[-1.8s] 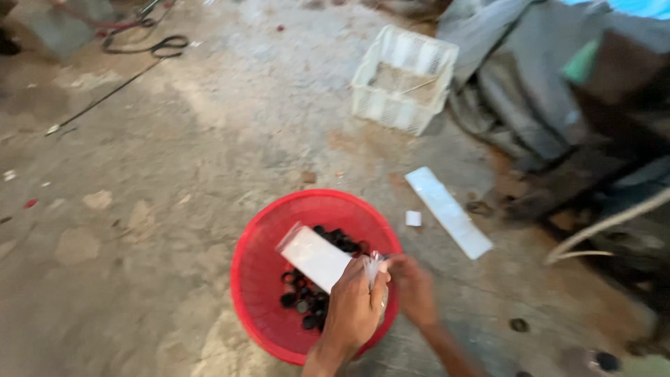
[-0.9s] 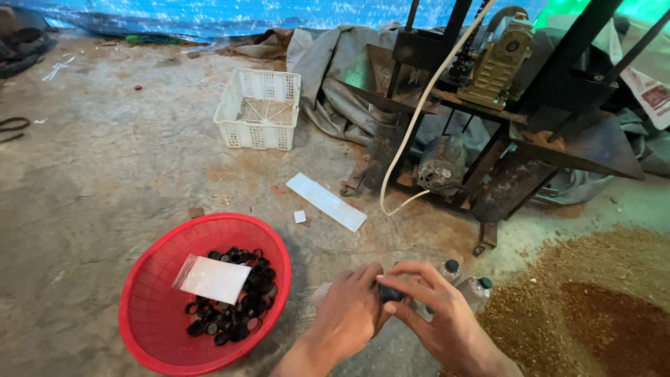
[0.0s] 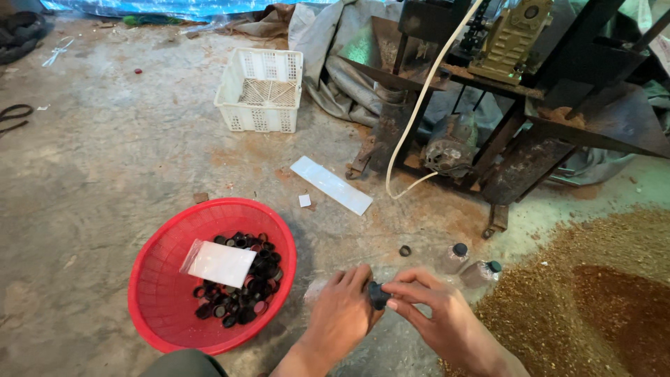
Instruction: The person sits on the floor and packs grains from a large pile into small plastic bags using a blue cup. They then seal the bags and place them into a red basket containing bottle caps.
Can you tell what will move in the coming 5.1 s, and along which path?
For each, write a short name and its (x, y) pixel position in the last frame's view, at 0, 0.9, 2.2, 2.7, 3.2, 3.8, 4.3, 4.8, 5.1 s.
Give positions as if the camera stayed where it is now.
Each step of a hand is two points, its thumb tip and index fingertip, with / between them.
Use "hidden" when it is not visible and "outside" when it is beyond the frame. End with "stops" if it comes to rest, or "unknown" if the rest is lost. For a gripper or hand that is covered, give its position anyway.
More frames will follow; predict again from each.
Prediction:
clear plastic bag filled with grain: (317, 293) hidden (377, 319) (389, 305) (390, 303) (370, 297) (393, 300) (388, 313) (379, 318)
black plastic neck ring: (377, 295) (387, 301) (384, 300) (385, 294) (390, 281) (380, 264) (400, 256) (385, 267) (379, 274)
left hand: (387, 306)/(373, 299) (388, 322)/(381, 321) (410, 343)/(386, 312) (401, 310)/(393, 292) (388, 278)/(399, 284) (383, 250)/(391, 255) (410, 229)/(414, 255) (390, 240)/(396, 266) (379, 242)/(390, 270)
right hand: (393, 309)/(385, 292) (400, 306)/(389, 300) (397, 311)/(396, 310) (410, 301)/(412, 301) (410, 283)/(400, 260) (386, 268)/(374, 249) (407, 261)/(409, 262) (396, 268)/(373, 256) (396, 268)/(369, 262)

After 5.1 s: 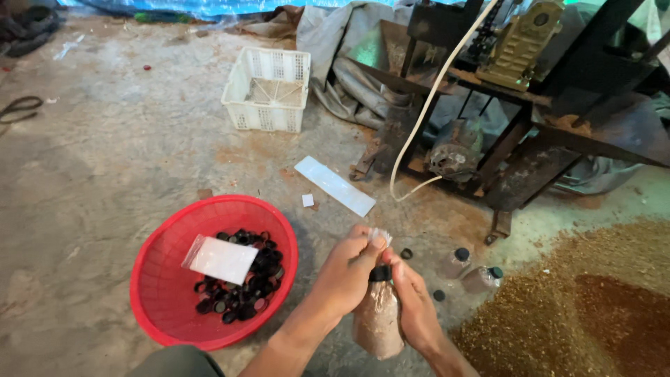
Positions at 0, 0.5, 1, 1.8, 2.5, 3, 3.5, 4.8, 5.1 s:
clear plastic bag filled with grain: (379, 317) (382, 326) (398, 329) (395, 307) (371, 300) (361, 255) (249, 276) (379, 273) (398, 285)
black plastic neck ring: (380, 273) (379, 285) (386, 292) (399, 277) (369, 273) (361, 235) (247, 264) (387, 261) (406, 273)
black plastic cap: hidden hidden hidden hidden hidden hidden hidden (396, 255) (415, 267)
left hand: (382, 242)/(391, 270) (383, 256)/(395, 273) (383, 275)/(421, 253) (410, 320)/(391, 272) (385, 316)/(357, 267) (372, 273)/(351, 228) (268, 271)/(240, 257) (397, 290)/(382, 251) (414, 301)/(403, 265)
right hand: (398, 269)/(370, 262) (388, 279)/(371, 257) (388, 287)/(370, 286) (410, 270)/(394, 270) (409, 271)/(374, 269) (405, 242)/(375, 231) (277, 258)/(270, 252) (399, 268)/(392, 242) (426, 278)/(416, 255)

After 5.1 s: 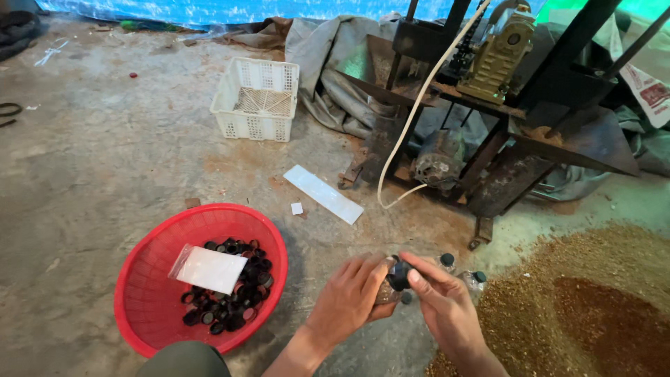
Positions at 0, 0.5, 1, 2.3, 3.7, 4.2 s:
clear plastic bag filled with grain: (386, 290) (388, 314) (389, 318) (380, 350) (383, 333) (386, 334)
black plastic neck ring: (394, 278) (398, 306) (398, 306) (389, 320) (372, 295) (379, 296)
black plastic cap: (402, 272) (405, 303) (406, 304) (391, 313) (375, 284) (375, 286)
left hand: (401, 305)/(391, 270) (397, 331)/(396, 294) (406, 342)/(397, 297) (377, 324)/(393, 299) (384, 300)/(388, 276) (379, 313)/(389, 278)
right hand: (413, 283)/(404, 261) (412, 317)/(398, 296) (406, 306)/(378, 299) (392, 309)/(363, 335) (399, 301)/(372, 283) (395, 309)/(376, 310)

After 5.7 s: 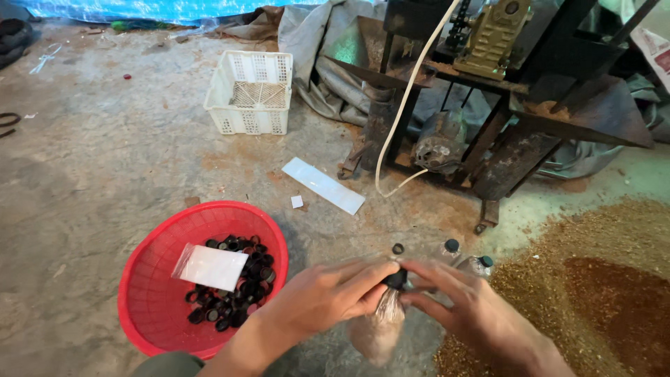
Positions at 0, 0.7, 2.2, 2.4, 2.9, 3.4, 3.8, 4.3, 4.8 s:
clear plastic bag filled with grain: (379, 328) (396, 331) (391, 293) (390, 295) (379, 317) (380, 334) (390, 336) (378, 333) (381, 337)
black plastic cap: (395, 278) (402, 293) (385, 254) (381, 260) (375, 274) (378, 278) (389, 286) (381, 272) (388, 281)
left hand: (380, 289)/(396, 271) (394, 299)/(402, 288) (373, 272)/(393, 245) (377, 286)/(396, 253) (383, 297)/(387, 268) (384, 303)/(392, 268) (396, 298)/(405, 284) (387, 283)/(399, 271) (394, 292)/(404, 279)
right hand: (407, 314)/(402, 266) (415, 308)/(411, 283) (371, 312)/(383, 264) (371, 317)/(381, 265) (397, 315)/(411, 262) (403, 295)/(402, 291) (425, 303)/(423, 303) (402, 314)/(405, 288) (428, 293)/(427, 303)

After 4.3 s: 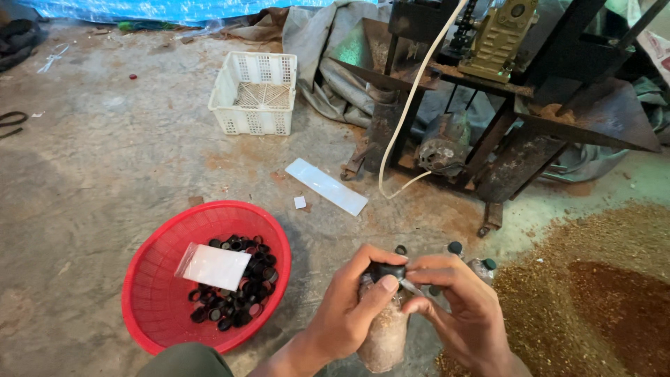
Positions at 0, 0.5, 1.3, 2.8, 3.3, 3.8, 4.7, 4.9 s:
clear plastic bag filled with grain: (383, 332) (385, 337) (381, 327) (400, 316) (403, 323) (401, 330) (421, 343) (422, 340)
black plastic neck ring: hidden hidden hidden hidden (386, 282) (382, 289) (383, 319) (388, 308)
black plastic cap: (386, 271) (393, 281) (390, 275) (390, 268) (380, 277) (374, 283) (376, 312) (382, 304)
left hand: (393, 282)/(404, 271) (399, 291)/(409, 279) (402, 289)/(408, 271) (403, 326)/(394, 262) (378, 299)/(382, 271) (375, 305)/(385, 270) (375, 354)/(397, 283) (381, 338)/(390, 285)
right hand: (407, 314)/(410, 288) (433, 293)/(433, 303) (438, 293)/(421, 295) (380, 342)/(408, 276) (381, 352)/(402, 279) (386, 361)/(403, 292) (414, 337)/(396, 304) (459, 358)/(397, 297)

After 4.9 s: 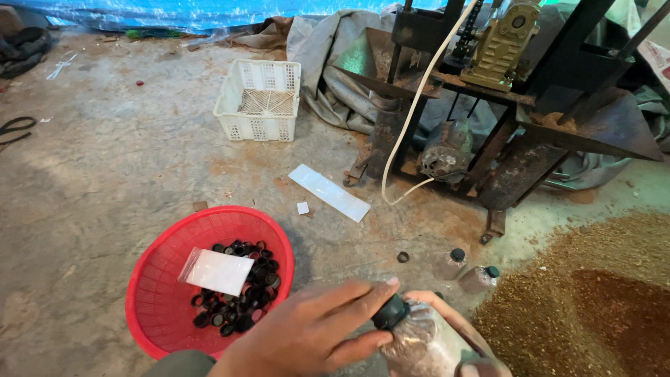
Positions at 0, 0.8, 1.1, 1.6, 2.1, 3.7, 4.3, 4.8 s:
clear plastic bag filled with grain: (427, 348) (417, 344) (396, 321) (396, 326) (381, 339) (428, 259) (420, 262) (420, 262)
black plastic neck ring: (394, 315) (384, 314) (377, 284) hidden hidden hidden hidden hidden
black plastic cap: (388, 311) (380, 309) (373, 279) (374, 283) (388, 305) (435, 246) (430, 255) (430, 255)
left hand: (387, 345)/(396, 293) (370, 348)/(391, 290) (373, 306)/(376, 272) (372, 295)/(378, 277) (389, 331)/(390, 296) unknown
right hand: (464, 366)/(402, 304) outside/(398, 308) (381, 346)/(394, 297) (379, 343)/(391, 302) (377, 347)/(389, 293) (425, 262)/(435, 246) (267, 283)/(269, 283) (257, 285)/(257, 288)

